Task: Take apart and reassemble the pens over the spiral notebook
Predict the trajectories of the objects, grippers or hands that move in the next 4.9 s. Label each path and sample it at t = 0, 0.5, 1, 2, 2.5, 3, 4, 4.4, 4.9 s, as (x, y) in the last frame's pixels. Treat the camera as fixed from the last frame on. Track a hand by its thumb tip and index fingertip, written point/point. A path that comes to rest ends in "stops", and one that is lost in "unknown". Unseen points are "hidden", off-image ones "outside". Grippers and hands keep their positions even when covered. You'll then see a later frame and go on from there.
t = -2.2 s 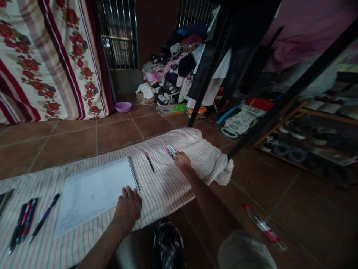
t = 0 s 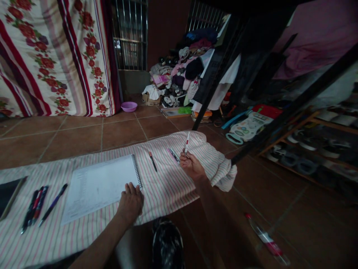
white pen: (187, 143) (154, 168) (145, 174) (175, 158) (186, 151) (179, 154) stops
pink pen: (173, 155) (173, 155) (173, 155) (173, 155) (173, 155) (173, 155) (169, 150) (159, 158) (140, 167)
left hand: (137, 202)/(138, 187) (139, 206)/(138, 186) (140, 209)/(138, 185) stops
right hand: (185, 154)/(182, 154) (147, 176)/(148, 175) (138, 178)/(137, 179) unknown

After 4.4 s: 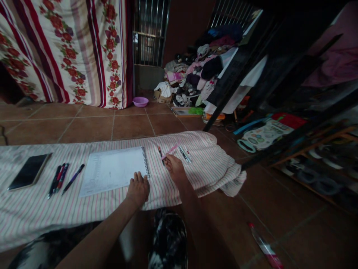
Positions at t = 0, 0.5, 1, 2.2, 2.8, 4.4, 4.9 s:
pink pen: (169, 152) (151, 158) (144, 166) (131, 175) hidden (140, 166) (140, 167)
left hand: (145, 195)/(145, 176) (145, 197)/(146, 176) (140, 183)/(139, 174) (138, 187)/(138, 176) (138, 191)/(135, 176) (127, 194)/(132, 186) (128, 194)/(132, 185)
right hand: (167, 154)/(166, 158) (145, 163)/(145, 164) (143, 168)/(141, 164) (129, 172)/(125, 168) unknown

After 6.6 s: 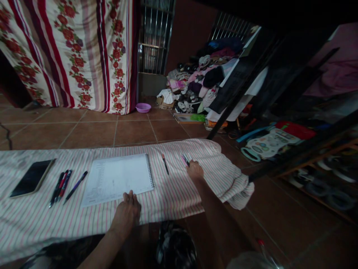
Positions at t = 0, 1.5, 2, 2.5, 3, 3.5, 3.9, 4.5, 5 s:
purple pen with black grip: (77, 185) (77, 185) (77, 185) (83, 177) (85, 175) (91, 171) (103, 170) (112, 170) (110, 171)
left hand: (131, 206)/(135, 197) (136, 206)/(137, 195) (135, 204)/(139, 197) (81, 178)/(84, 175) (82, 177)/(82, 179) (89, 166)/(91, 167) (99, 166)/(101, 165) (110, 166)/(111, 164) (111, 166)/(114, 164)
right hand: (188, 166)/(190, 164) (173, 160)/(174, 156) (128, 172)/(128, 169) (122, 171)/(122, 169) (123, 173)/(122, 172) (117, 173)/(116, 172) (115, 172)/(114, 173) (118, 173)/(115, 173) (119, 173)/(117, 173)

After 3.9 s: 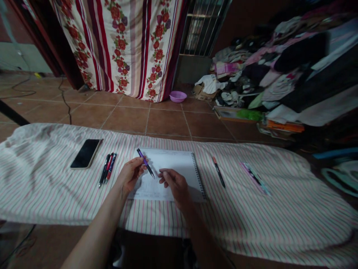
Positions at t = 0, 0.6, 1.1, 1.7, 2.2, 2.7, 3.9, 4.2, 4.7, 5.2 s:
purple pen with black grip: (146, 164) (156, 166) (155, 168) (155, 163) (159, 163) (162, 178) stops
left hand: (144, 160)/(146, 159) (155, 162)/(157, 160) (159, 164)/(160, 161) (152, 161)/(153, 159) (159, 165)/(158, 162) (167, 182)/(168, 180) (166, 179)/(165, 184) stops
right hand: (163, 172)/(159, 172) (167, 175)/(163, 173) (167, 175)/(163, 173) (170, 175)/(166, 171) (180, 169)/(178, 166) (178, 172)/(176, 169) (177, 172)/(175, 174) (176, 174)/(173, 170) (175, 173)/(174, 176) (175, 172)/(174, 175)

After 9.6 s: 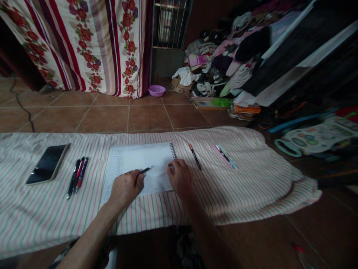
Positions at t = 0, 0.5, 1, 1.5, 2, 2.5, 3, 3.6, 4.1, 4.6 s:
right hand: (170, 168)/(169, 166) (171, 167)/(171, 166) (169, 167)/(170, 163) (164, 165)/(161, 162) (154, 169)/(152, 170) (153, 169)/(152, 172) (153, 169)/(153, 172) (154, 167)/(153, 171) (151, 169)/(151, 174) (152, 166)/(153, 171)

